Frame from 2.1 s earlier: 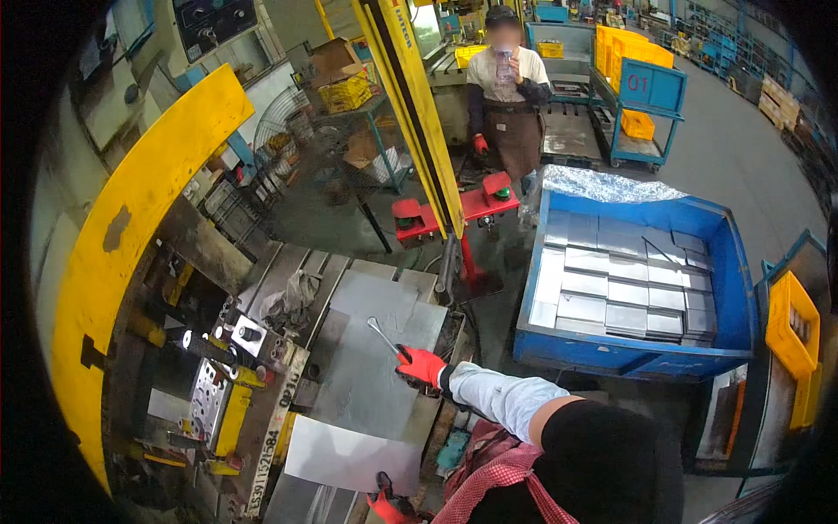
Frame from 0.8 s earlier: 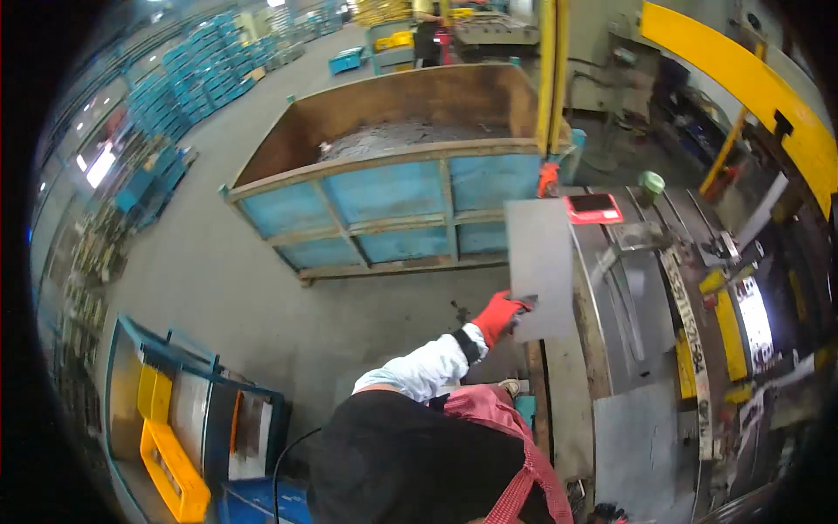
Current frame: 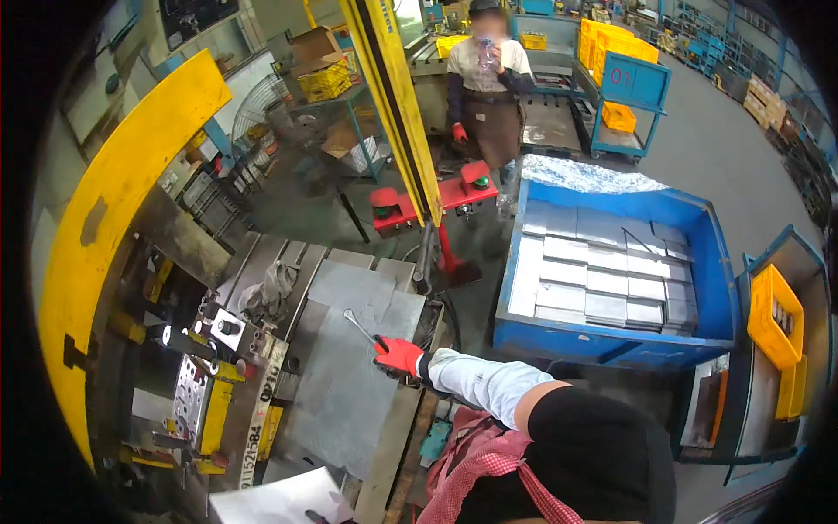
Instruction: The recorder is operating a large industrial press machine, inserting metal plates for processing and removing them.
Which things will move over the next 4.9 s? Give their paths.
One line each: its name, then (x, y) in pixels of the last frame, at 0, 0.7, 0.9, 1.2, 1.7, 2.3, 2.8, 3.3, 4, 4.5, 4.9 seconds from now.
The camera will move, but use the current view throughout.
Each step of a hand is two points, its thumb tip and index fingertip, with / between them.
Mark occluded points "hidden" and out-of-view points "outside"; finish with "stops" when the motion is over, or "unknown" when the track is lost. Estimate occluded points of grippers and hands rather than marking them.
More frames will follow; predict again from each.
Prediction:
rectangular metal plate: (281, 504) (298, 514) (304, 508) (304, 507) (310, 506) (316, 507) (338, 461) (323, 455) (318, 477) (305, 466) (296, 471)
wrench-like metal pickup tool: (364, 331) (363, 329) (360, 332) (361, 330) (364, 328) (365, 328) (363, 330) (366, 330) (343, 414) (362, 444) (353, 448)
left hand: (371, 464)/(369, 455) (420, 463)/(418, 454) (426, 467)/(423, 458) (388, 469)/(383, 460) (374, 477)/(368, 469) (369, 491)/(362, 482) (377, 509)/(368, 497) (361, 492)/(353, 492) (338, 495)/(334, 487) (328, 491)/(324, 479) (340, 500)/(311, 489)
right hand: (377, 356)/(376, 339) (374, 357)/(377, 348) (372, 362)/(375, 351) (373, 360)/(376, 350) (374, 357)/(374, 346) (374, 358)/(377, 349) (373, 359)/(375, 352) (376, 358)/(375, 348) (395, 422)/(361, 400) (412, 441)/(375, 425) (401, 448)/(370, 434)

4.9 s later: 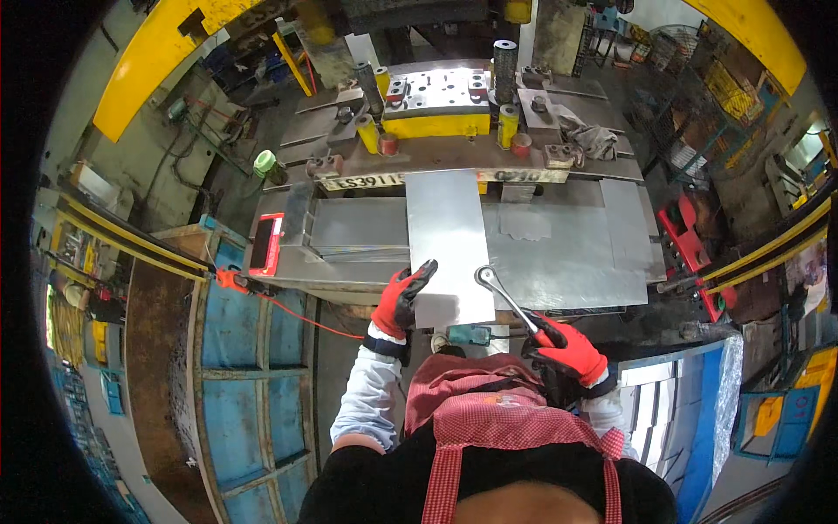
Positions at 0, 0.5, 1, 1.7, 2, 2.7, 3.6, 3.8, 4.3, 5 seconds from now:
rectangular metal plate: (448, 244) (440, 169) (440, 113) (428, 129) (442, 122) (436, 119) stops
wrench-like metal pickup tool: (512, 301) (494, 221) (478, 159) (465, 164) (484, 155) (473, 152) (579, 242) stops
left hand: (433, 300)/(432, 266) (420, 227)/(427, 203) (408, 143)/(424, 136) (412, 162)/(438, 175) (427, 152)/(455, 162) (426, 154)/(445, 155) (428, 143)/(444, 146) stops
right hand: (537, 354)/(534, 314) (518, 270)/(510, 252) (486, 188)/(480, 186) (471, 191)/(462, 187) (483, 191)/(476, 179) (487, 191)/(480, 180) (573, 269)/(584, 253) stops

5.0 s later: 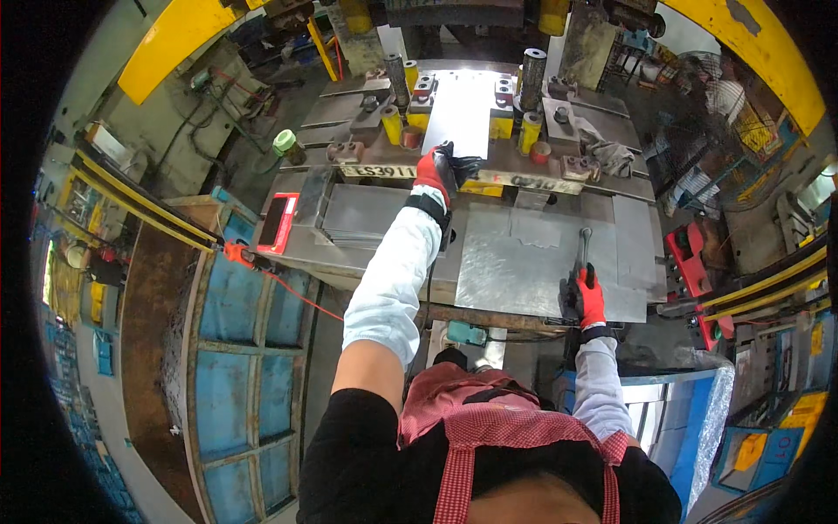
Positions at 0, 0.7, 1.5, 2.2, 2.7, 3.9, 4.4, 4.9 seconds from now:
rectangular metal plate: (460, 114) (457, 115) (461, 112) (469, 114) (458, 125) (461, 97) stops
wrench-like metal pickup tool: (584, 252) (582, 252) (590, 254) (480, 96) (567, 247) (586, 266) stops
left hand: (450, 141)/(462, 143) (445, 142)/(459, 145) (447, 141)/(459, 143) (452, 141)/(471, 148) (446, 148)/(462, 154) (411, 285)/(404, 262) unknown
right hand: (576, 279)/(587, 263) (575, 278)/(585, 263) (578, 280)/(590, 266) (487, 106)/(477, 107) (572, 282)/(572, 265) (587, 293)/(578, 288) stops

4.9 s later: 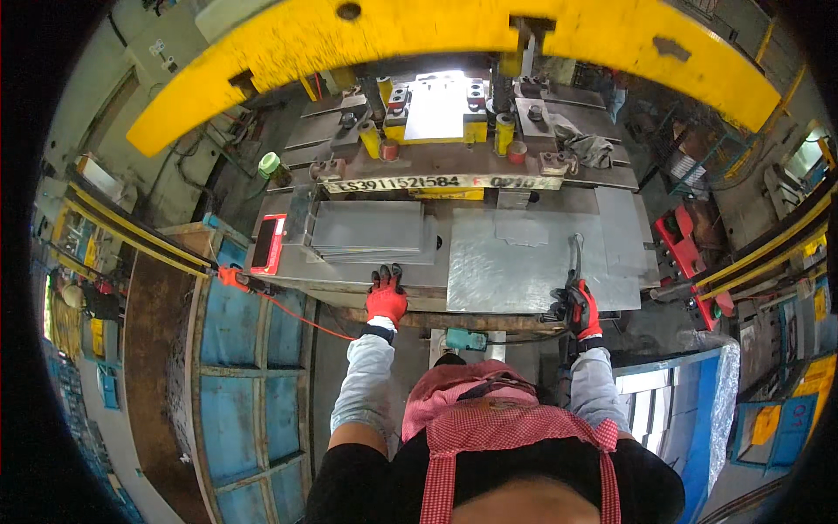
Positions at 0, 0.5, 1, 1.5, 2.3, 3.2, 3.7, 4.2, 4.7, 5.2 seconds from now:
wrench-like metal pickup tool: (577, 259) (577, 259) (581, 258) (577, 260) (448, 97) (564, 257) (593, 259) (595, 260) (658, 333) (587, 460)
left hand: (401, 291)/(397, 271) (398, 288)/(392, 265) (395, 287)/(391, 266) (402, 289)/(397, 270) (404, 291)/(402, 270) (400, 290)/(394, 275) (541, 246)/(553, 223) (527, 227)/(534, 212) (518, 294)/(531, 278) (527, 300)/(537, 289)
right hand: (577, 286)/(571, 286) (568, 286)/(567, 279) (569, 286)/(567, 275) (576, 285)/(572, 283) (457, 103)/(458, 110) (556, 285)/(555, 282) (575, 278)/(577, 275) (576, 280)/(583, 273) (631, 356)/(638, 348) (580, 453)/(582, 454)

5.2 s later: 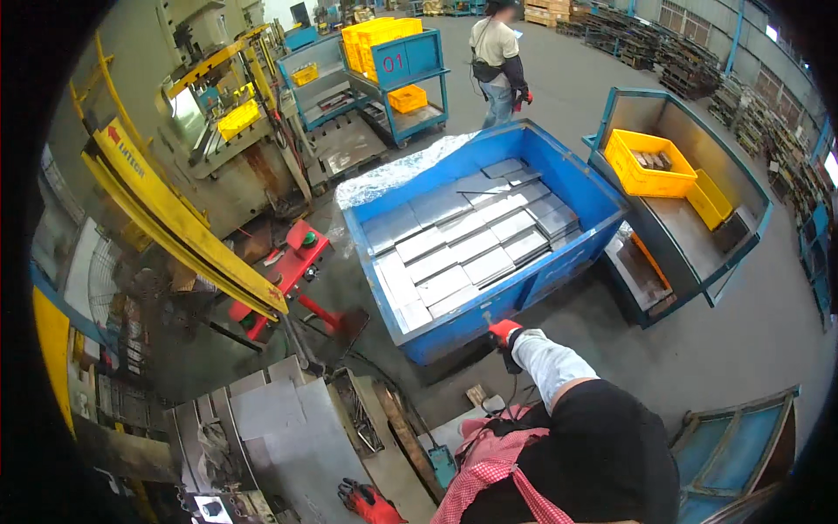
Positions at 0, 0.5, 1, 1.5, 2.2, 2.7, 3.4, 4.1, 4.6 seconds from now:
wrench-like metal pickup tool: (490, 322) (360, 388) (311, 485) (322, 481) outside outside outside (314, 475) hidden
left hand: (370, 489)/(355, 484) (375, 491)/(355, 488) outside outside outside outside outside outside outside
right hand: (487, 336)/(486, 331) (401, 395)/(380, 376) (346, 478)/(339, 477) (354, 477)/(348, 477) outside outside outside (341, 481)/(338, 475) (327, 482)/(328, 480)

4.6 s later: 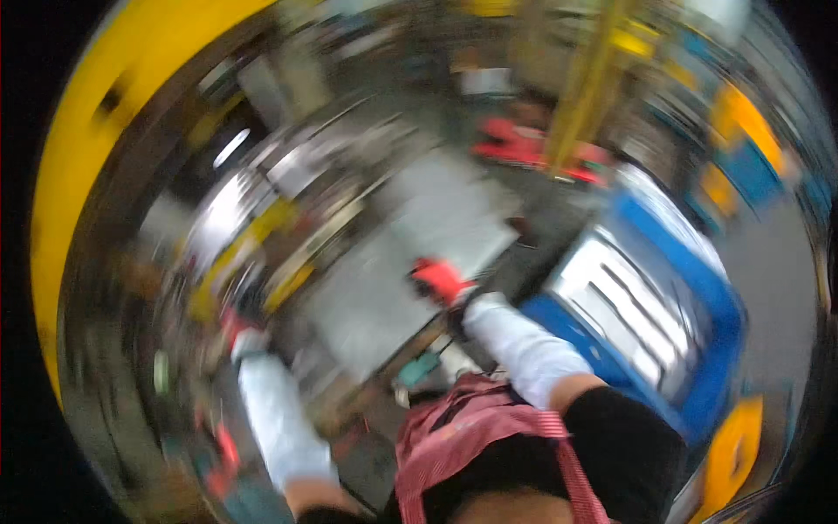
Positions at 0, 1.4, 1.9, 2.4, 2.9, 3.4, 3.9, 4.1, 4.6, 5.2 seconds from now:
rectangular metal plate: (233, 242) (232, 244) (231, 243) (236, 237) (236, 246) (231, 245) (232, 248) (228, 263) (272, 410) outside
wrench-like metal pickup tool: hidden (438, 238) (437, 234) (439, 233) (438, 235) (406, 226) (233, 216) (265, 196) (309, 245) (354, 289)
left hand: (248, 270)/(259, 258) (243, 273)/(258, 261) (243, 274)/(258, 261) (245, 272)/(260, 258) (239, 270)/(257, 256) (242, 273)/(259, 259) (255, 265)/(270, 253) (257, 305)/(262, 298) (310, 456)/(308, 446) (247, 498)/(245, 483)
right hand: (423, 275)/(424, 274) (444, 263)/(435, 252) (444, 262)/(435, 252) (444, 262)/(437, 251) (441, 262)/(435, 252) (418, 269)/(409, 246) (242, 210)/(245, 217) (290, 227)/(285, 219) (426, 277)/(419, 273) (390, 312)/(375, 288)

